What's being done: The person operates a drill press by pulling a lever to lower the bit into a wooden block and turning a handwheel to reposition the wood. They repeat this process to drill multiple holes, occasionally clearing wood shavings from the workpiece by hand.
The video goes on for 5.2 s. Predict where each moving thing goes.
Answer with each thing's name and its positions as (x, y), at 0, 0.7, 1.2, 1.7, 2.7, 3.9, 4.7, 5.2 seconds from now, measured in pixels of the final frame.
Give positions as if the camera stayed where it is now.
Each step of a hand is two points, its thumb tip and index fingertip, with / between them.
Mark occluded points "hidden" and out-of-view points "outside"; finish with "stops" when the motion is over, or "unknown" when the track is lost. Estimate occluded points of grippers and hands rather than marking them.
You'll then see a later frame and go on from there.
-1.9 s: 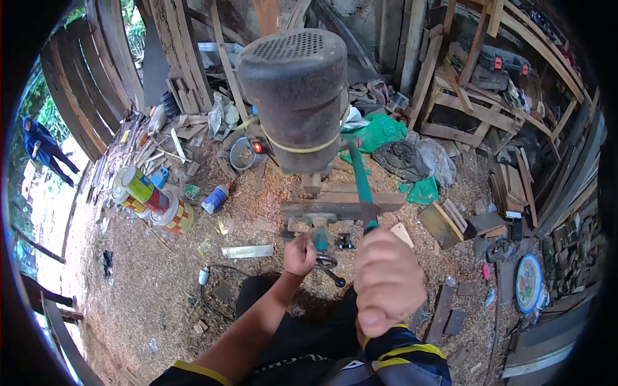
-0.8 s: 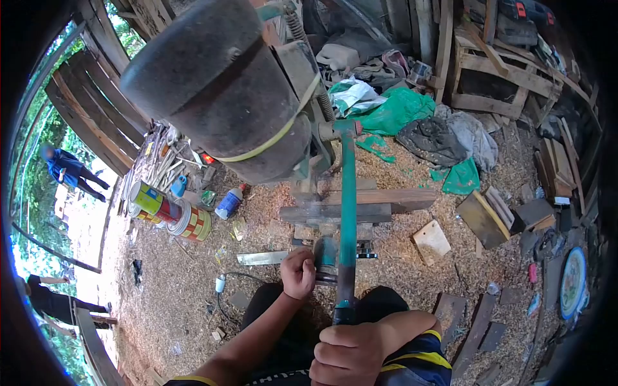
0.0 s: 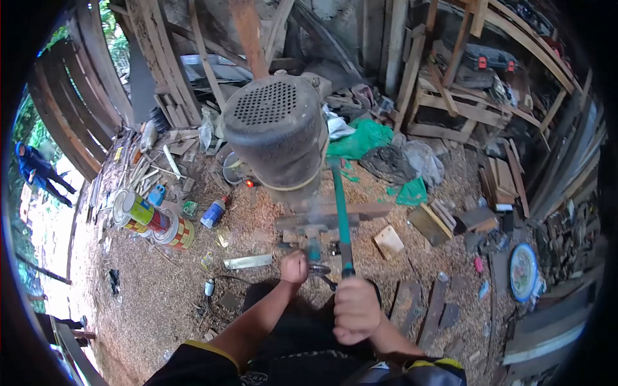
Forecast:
green drill press lever with black grip: (345, 236) (345, 60) (345, 60) (345, 60) (345, 60) (353, 195) (350, 219) (347, 226)
crank handle with black ball knob: (332, 285) (332, 285) (332, 283) (316, 285) (323, 286) stops
right hand: (331, 322)/(344, 321) (354, 235)/(345, 228) (361, 265)/(357, 259) (339, 266)/(347, 252) (359, 182)/(347, 166) (337, 318)/(345, 297) (335, 330)/(345, 309) (335, 334)/(342, 310)

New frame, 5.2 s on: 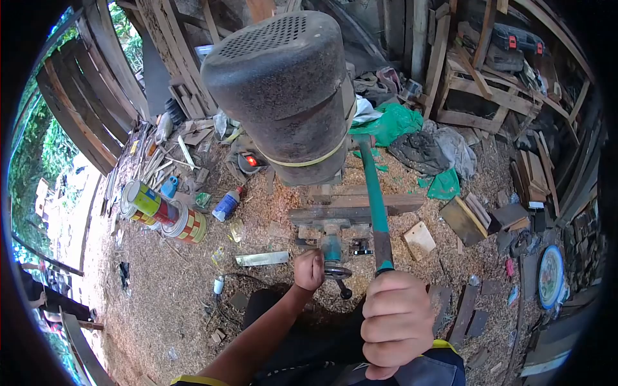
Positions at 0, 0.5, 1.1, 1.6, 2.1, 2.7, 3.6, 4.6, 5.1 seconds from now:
green drill press lever with black grip: (379, 220) (377, 229) (367, 234) (372, 234) (356, 242) outside outside stops
right hand: (359, 379)/(372, 340) (365, 371)/(378, 343) (367, 335)/(378, 326) (355, 350)/(370, 334) outside/(372, 349) unknown

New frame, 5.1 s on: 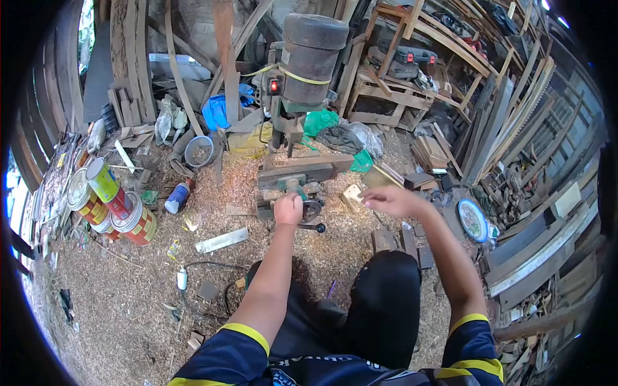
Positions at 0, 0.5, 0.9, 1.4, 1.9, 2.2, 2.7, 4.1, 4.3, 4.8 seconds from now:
crank handle with black ball knob: (318, 228) (318, 228) (318, 228) (315, 228) (311, 228) stops
right hand: (368, 205)/(363, 197) (334, 225)/(336, 229) (331, 227)/(331, 224) (319, 232)/(313, 224) (313, 235)/(307, 224) (311, 235)/(303, 224) (313, 235)/(305, 225) (308, 237)/(303, 227) (307, 237)/(303, 227) (328, 216)/(322, 219)

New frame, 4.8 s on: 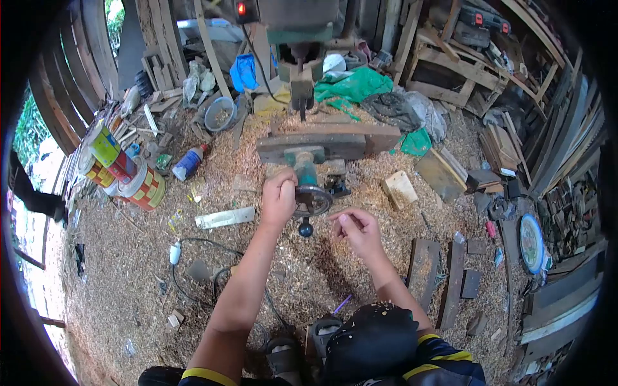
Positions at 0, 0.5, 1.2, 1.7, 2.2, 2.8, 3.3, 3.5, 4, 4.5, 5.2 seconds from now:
green drill press lever with black grip: (350, 14) (350, 14) outside outside (382, 46) (387, 68) (372, 75) (366, 81) (359, 90) (370, 132) (344, 121)
left hand: (289, 182)/(291, 186) (316, 166)/(311, 172) (317, 166)/(311, 172) (313, 163)/(309, 169) (312, 163)/(309, 172) (305, 162)/(299, 172) (292, 158)/(288, 171) (295, 161)/(292, 172) (297, 158)/(293, 171) (302, 155)/(296, 173) (300, 155)/(297, 168)
right hand: (341, 216)/(332, 218) (382, 78)/(369, 83) unknown

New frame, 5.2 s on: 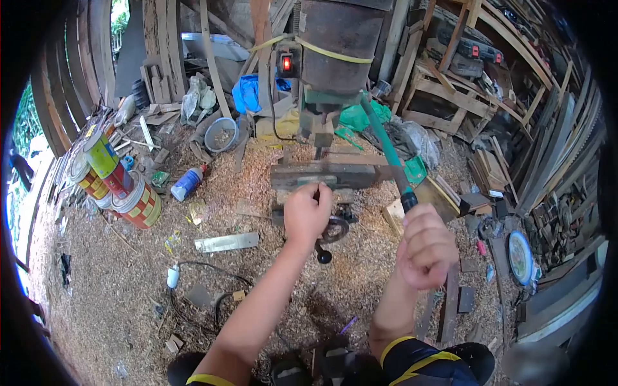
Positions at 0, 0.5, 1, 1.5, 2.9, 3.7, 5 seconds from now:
green drill press lever with black grip: (394, 162) (455, 120) (412, 23) (402, 61) (402, 61) (402, 61) outside
left hand: (323, 185)/(318, 197) (326, 187)/(321, 197) (325, 184)/(319, 200) (309, 184)/(315, 195) (299, 180)/(304, 200) (347, 179)/(333, 193) (348, 184)/(334, 202)
right hand: (445, 265)/(417, 263) (537, 150)/(495, 170) (476, 13)/outside (361, 215)/(362, 196) (361, 228)/(372, 211) (408, 203)/(406, 191) unknown

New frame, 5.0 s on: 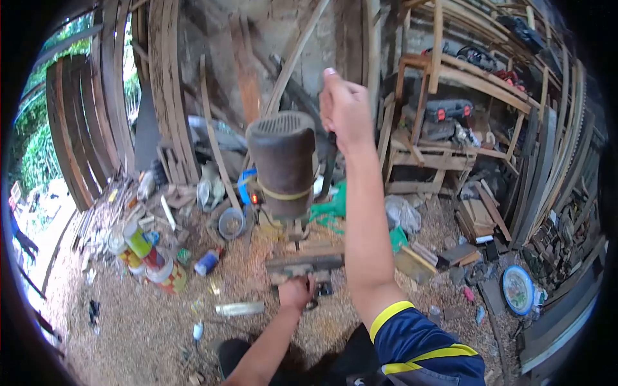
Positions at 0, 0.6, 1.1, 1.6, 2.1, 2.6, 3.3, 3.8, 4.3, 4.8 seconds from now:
green drill press lever with black grip: (330, 159) (327, 239) (323, 243) (324, 243) (322, 237) (323, 242) (328, 262) (323, 272) (337, 248) (328, 161)
left hand: (312, 276)/(305, 286) (308, 275)/(304, 283) (307, 276)/(304, 283) (307, 275)/(303, 283) (306, 277)/(302, 283) (304, 275)/(302, 282) (289, 275)/(293, 285) (294, 269)/(293, 282) (299, 270)/(297, 277) (297, 279)/(295, 282)
right hand: (329, 69)/(334, 107) (335, 278)/(343, 278) (333, 283)/(343, 281) (333, 300)/(342, 295) (332, 309)/(340, 301) (337, 318)/(337, 314) (330, 324)/(335, 327) (336, 332)/(337, 332) (369, 248)/(348, 258) (341, 256)/(331, 246)

